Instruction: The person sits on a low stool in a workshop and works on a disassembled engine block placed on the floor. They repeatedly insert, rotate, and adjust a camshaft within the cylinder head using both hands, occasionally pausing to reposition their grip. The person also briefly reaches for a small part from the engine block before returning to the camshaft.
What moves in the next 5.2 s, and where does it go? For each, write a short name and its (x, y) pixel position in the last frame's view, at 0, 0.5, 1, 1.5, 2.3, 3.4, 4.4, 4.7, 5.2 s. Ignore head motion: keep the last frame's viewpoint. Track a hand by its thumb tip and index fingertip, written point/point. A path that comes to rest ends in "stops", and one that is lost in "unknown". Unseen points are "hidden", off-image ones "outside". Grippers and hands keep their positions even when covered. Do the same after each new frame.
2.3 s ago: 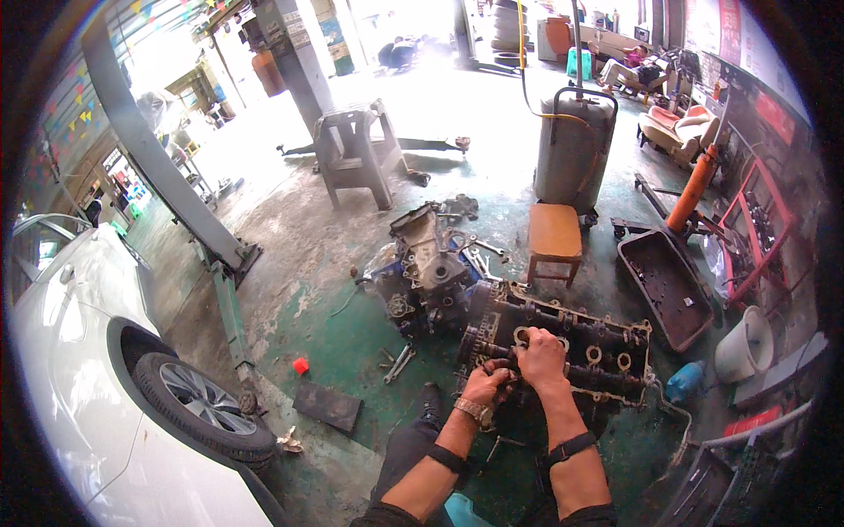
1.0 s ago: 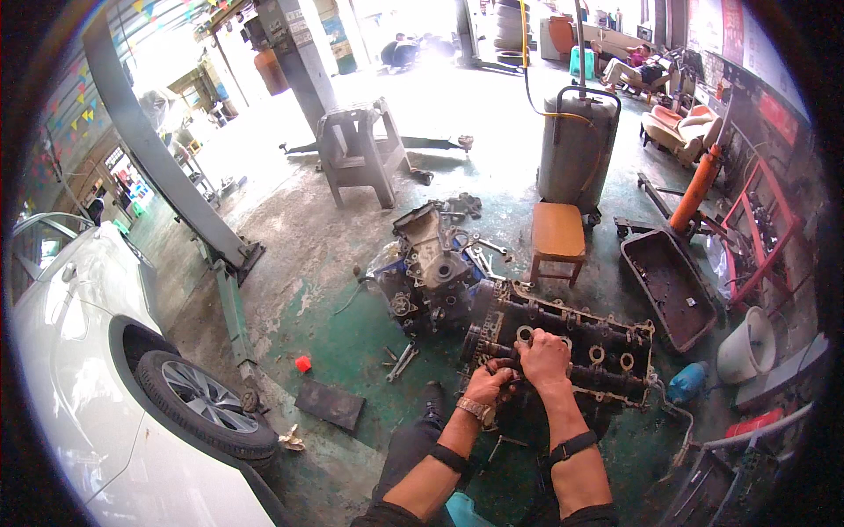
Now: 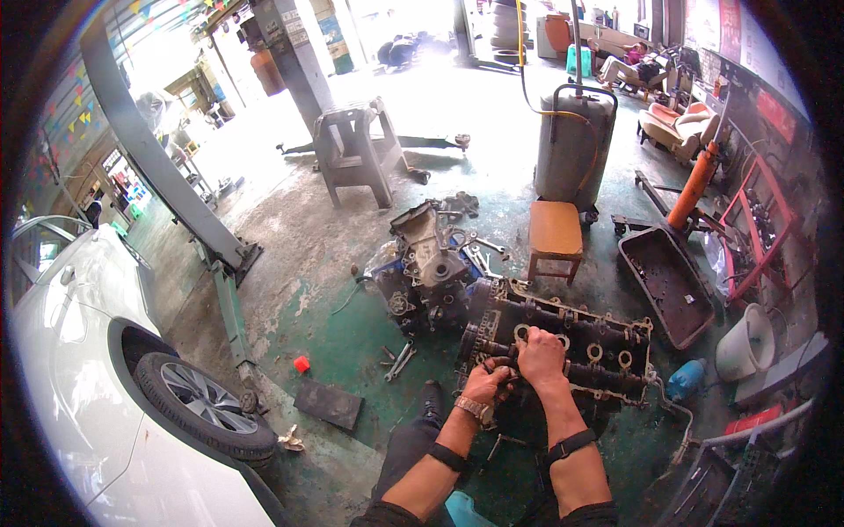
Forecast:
camshaft cap bolt: hidden hidden hidden hidden (578, 356) (558, 361) stops
right hand: (518, 343)/(530, 338) (528, 344)/(525, 336) (521, 346)/(530, 339) (530, 341)/(525, 333) (579, 360)/(586, 350) (554, 371)/(565, 368) stops

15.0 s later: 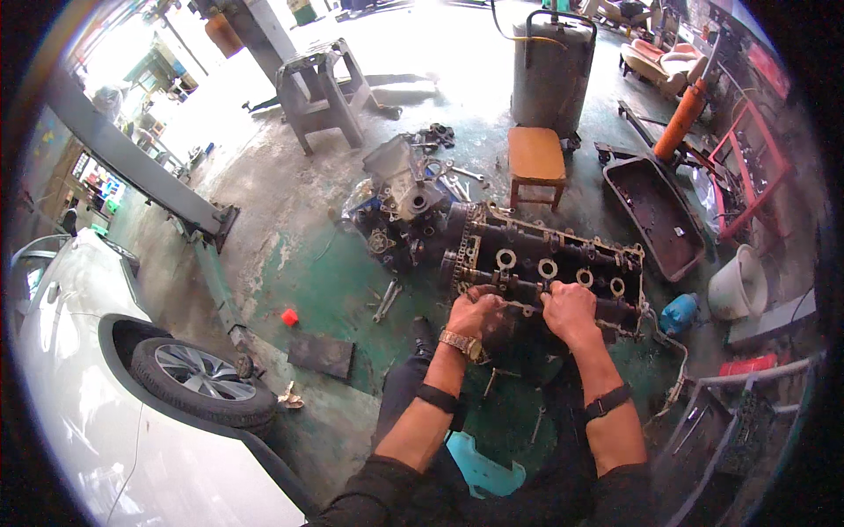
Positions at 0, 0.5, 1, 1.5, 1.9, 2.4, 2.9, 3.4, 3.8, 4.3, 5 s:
camshaft cap bolt: hidden hidden hidden (494, 296) (488, 293) (518, 269) (516, 264) (514, 263) (506, 267) stops
left hand: (493, 293)/(495, 291) (492, 294)/(496, 293) (486, 288)/(493, 294) (471, 278)/(493, 282) (479, 283)/(493, 289) (484, 290)/(495, 287) (488, 292)/(495, 287) stops
right hand: (544, 295)/(557, 298) (543, 290)/(555, 298) (542, 291)/(556, 299) (504, 305)/(508, 296) (495, 312)/(492, 304) (519, 263)/(524, 259) (516, 259)/(520, 251) (514, 260)/(518, 253) (507, 267)/(517, 259) stops

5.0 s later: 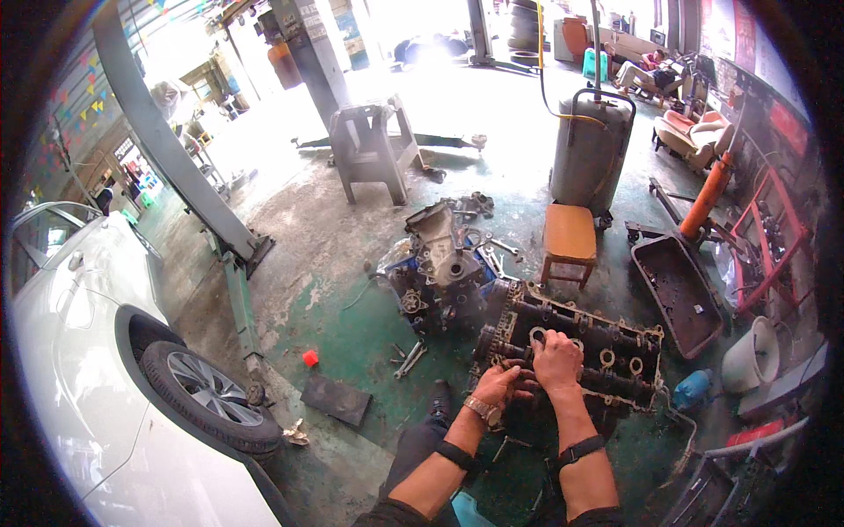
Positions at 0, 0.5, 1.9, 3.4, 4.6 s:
camshaft cap bolt: hidden hidden hidden (521, 367) (621, 378)
right hand: (537, 344)/(547, 340) (537, 343)/(546, 341) (536, 343)/(544, 339) (527, 375)/(531, 363) (619, 375)/(623, 372)

